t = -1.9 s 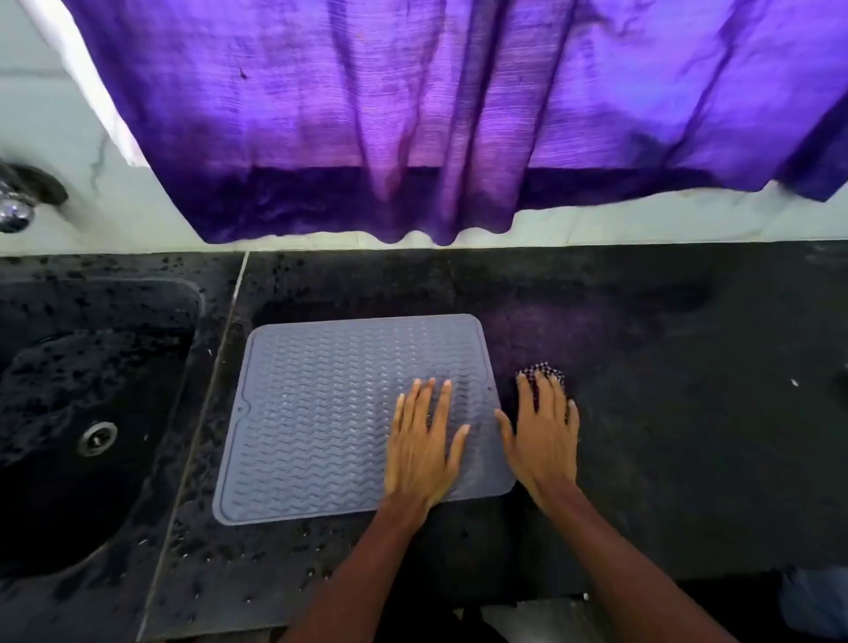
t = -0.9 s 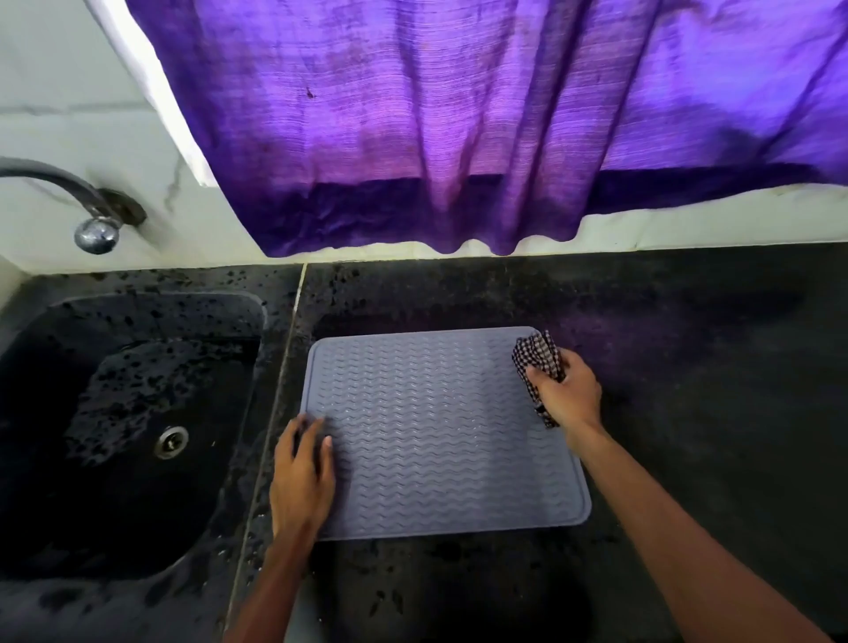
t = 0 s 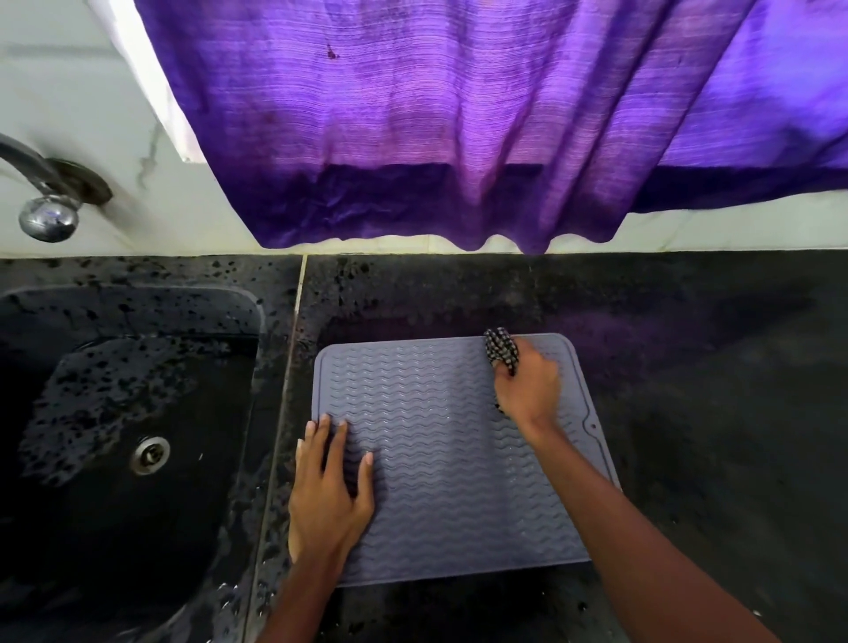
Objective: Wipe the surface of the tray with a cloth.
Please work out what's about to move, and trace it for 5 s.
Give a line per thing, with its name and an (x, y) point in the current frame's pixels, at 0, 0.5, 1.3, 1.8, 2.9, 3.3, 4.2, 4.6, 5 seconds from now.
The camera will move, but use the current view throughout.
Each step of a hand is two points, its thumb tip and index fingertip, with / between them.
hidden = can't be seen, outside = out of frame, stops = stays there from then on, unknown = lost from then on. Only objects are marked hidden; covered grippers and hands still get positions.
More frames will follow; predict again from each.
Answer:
black and white checkered cloth: (501, 353) (528, 343) (418, 353) (489, 350) (424, 348) (348, 367) (346, 361) (357, 361) (486, 349)
left hand: (367, 452)/(338, 425) (365, 455)/(338, 424) (368, 456)/(343, 425) (372, 456)/(341, 416) (359, 457)/(334, 413) (359, 459)/(315, 412) (360, 464)/(300, 409) (350, 466)/(314, 408) (353, 461)/(342, 418)
right hand: (500, 363)/(504, 349) (533, 354)/(538, 336) (414, 354)/(421, 344) (487, 365)/(498, 344) (423, 355)/(431, 343) (351, 378)/(358, 353) (348, 374)/(359, 350) (350, 361)/(357, 353) (499, 366)/(488, 339)

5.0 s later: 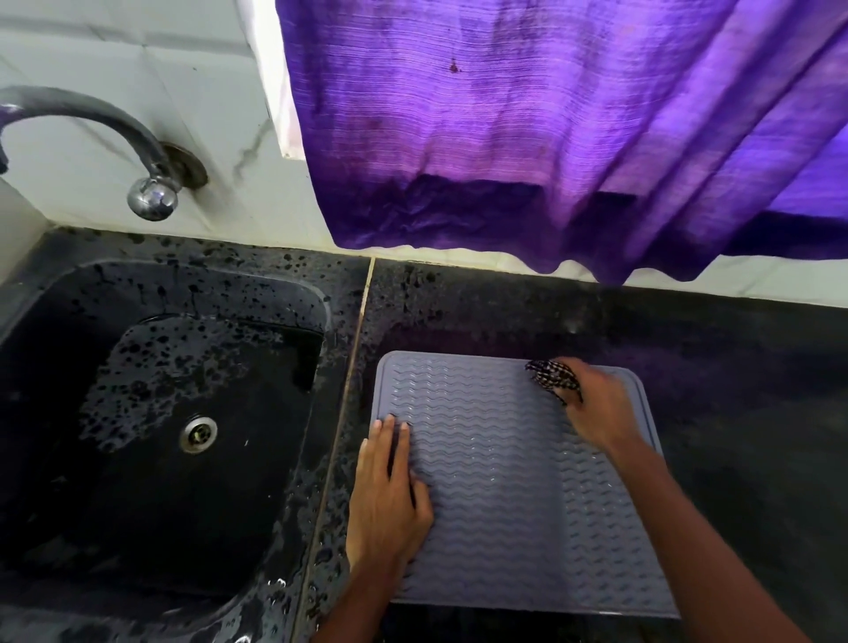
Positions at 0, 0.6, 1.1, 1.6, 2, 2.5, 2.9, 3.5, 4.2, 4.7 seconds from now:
black and white checkered cloth: (555, 377) (422, 367) (429, 348) (564, 366) (473, 360) (379, 357) (484, 364) (658, 385) (603, 363) (576, 357)
right hand: (565, 396)/(556, 366) (441, 381)/(417, 356) (438, 362)/(430, 335) (589, 381)/(559, 355) (496, 371)/(466, 347) (406, 365)/(375, 337) (506, 367)/(485, 344) (655, 370)/(650, 368) (608, 375)/(621, 368) (578, 372)/(589, 358)

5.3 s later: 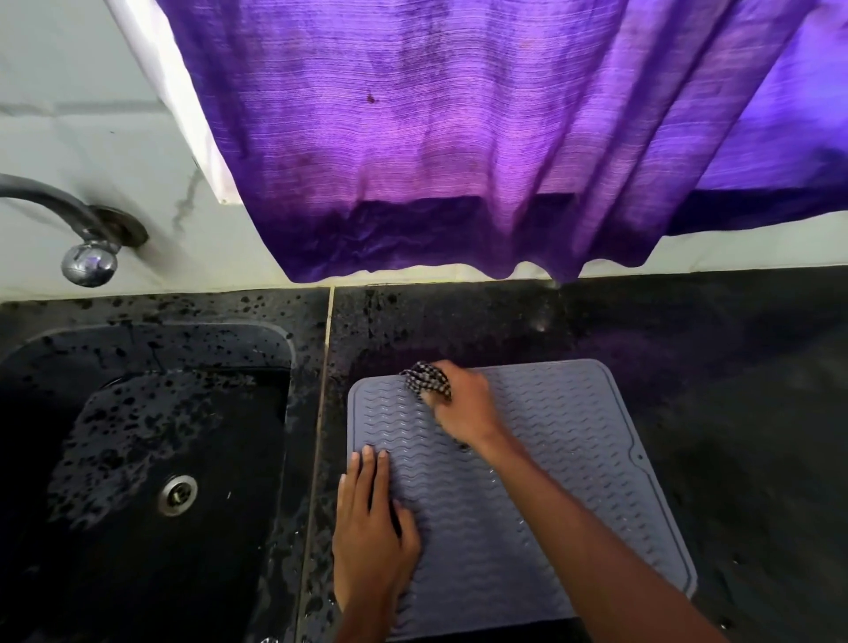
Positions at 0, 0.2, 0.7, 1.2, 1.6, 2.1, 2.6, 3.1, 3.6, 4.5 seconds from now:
black and white checkered cloth: (427, 381) (464, 371) (454, 369) (372, 380) (471, 387) (591, 407) (577, 380) (533, 376) (511, 386) (441, 388)
left hand: (394, 504)/(379, 456) (394, 503)/(379, 456) (395, 503)/(378, 456) (398, 504)/(378, 456) (398, 503)/(378, 458) (403, 504)/(379, 457) (406, 500)/(384, 454) (405, 498)/(382, 454) (410, 501)/(384, 455) (412, 502)/(384, 453)
right hand: (427, 394)/(430, 372) (457, 377)/(464, 353) (457, 381)/(461, 359) (379, 395)/(380, 369) (463, 394)/(469, 372) (585, 410)/(593, 389) (584, 397)/(584, 377) (546, 393)/(526, 363) (536, 393)/(506, 375) (464, 397)/(435, 381)

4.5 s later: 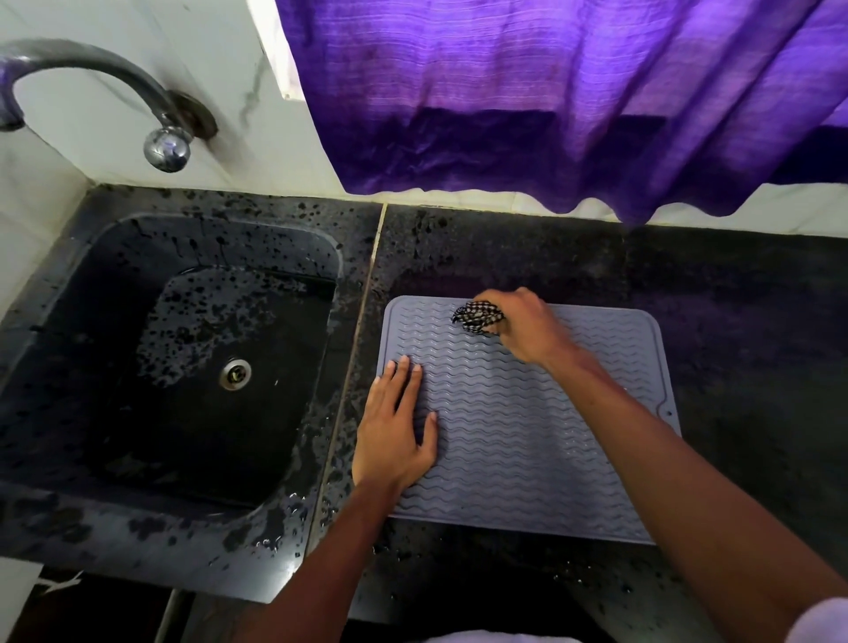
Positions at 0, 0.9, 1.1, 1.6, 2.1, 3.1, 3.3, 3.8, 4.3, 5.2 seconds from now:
black and white checkered cloth: (477, 316) (442, 288) (471, 305) (391, 313) (554, 301) (481, 312) (448, 312) (400, 298) (637, 323) (536, 313)
right hand: (499, 328)/(473, 308) (460, 304)/(440, 278) (490, 318)/(467, 297) (404, 331)/(383, 301) (568, 321)/(548, 290) (499, 326)/(474, 302) (467, 324)/(441, 301) (417, 313)/(398, 286) (647, 338)/(636, 315) (544, 326)/(529, 306)

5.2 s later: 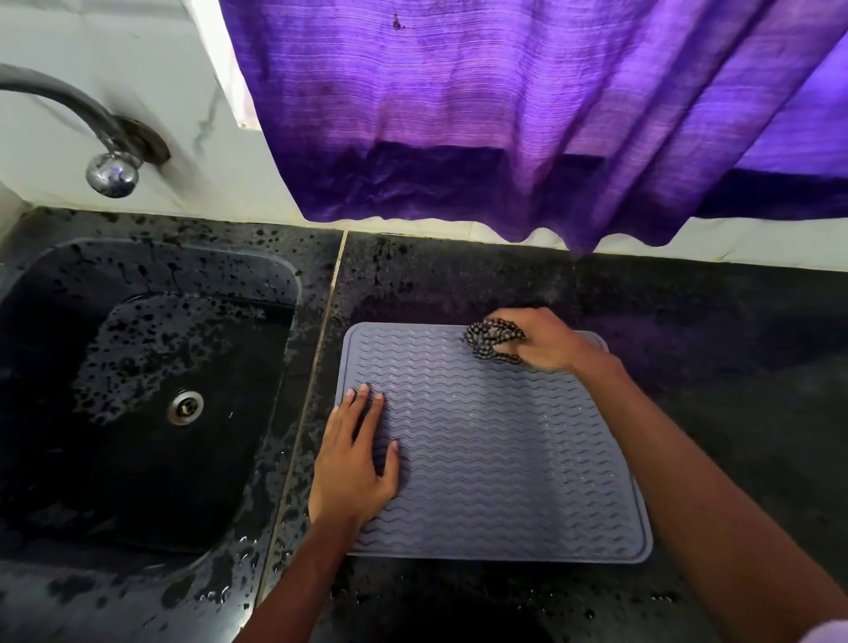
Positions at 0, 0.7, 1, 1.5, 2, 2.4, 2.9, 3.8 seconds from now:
black and white checkered cloth: (493, 338) (529, 353) (531, 354) (571, 332) (556, 348) (473, 343) (367, 329) (492, 336)
right hand: (501, 351)/(486, 331) (532, 372)/(546, 354) (527, 383)/(544, 347) (576, 319)/(571, 317) (562, 367)/(558, 340) (482, 358)/(476, 337) (391, 346)/(372, 315) (489, 353)/(488, 330)

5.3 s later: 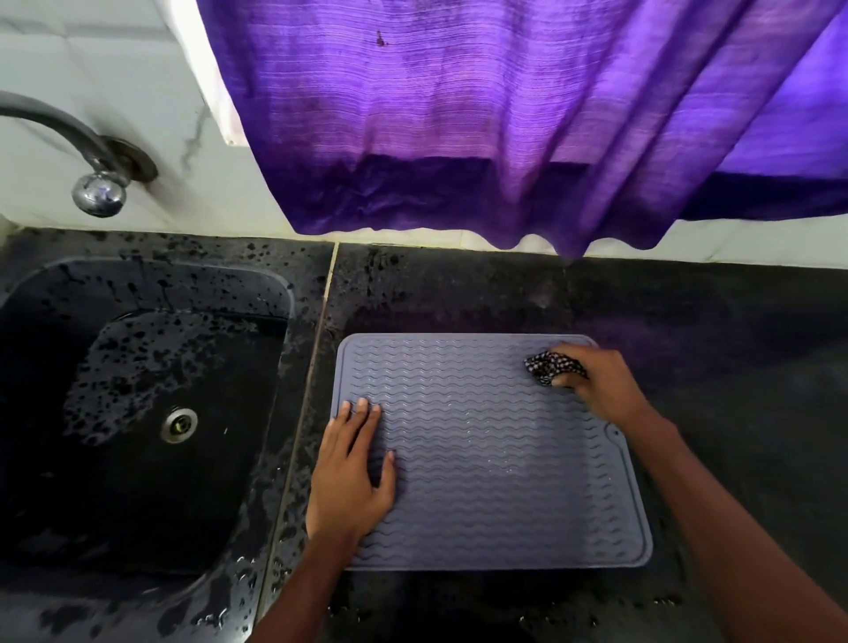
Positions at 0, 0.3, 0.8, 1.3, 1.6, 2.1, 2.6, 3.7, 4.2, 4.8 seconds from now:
black and white checkered cloth: (553, 367) (523, 366) (406, 366) (344, 357) (463, 354) (378, 368) (334, 348) (333, 377) (346, 323) (565, 361)
right hand: (556, 386)/(549, 359) (526, 384)/(512, 362) (404, 383)/(403, 361) (350, 370)/(339, 344) (469, 366)/(455, 345) (389, 385)/(373, 359) (352, 357)/(332, 333) (357, 384)/(337, 370) (367, 330)/(351, 306) (569, 372)/(567, 344)

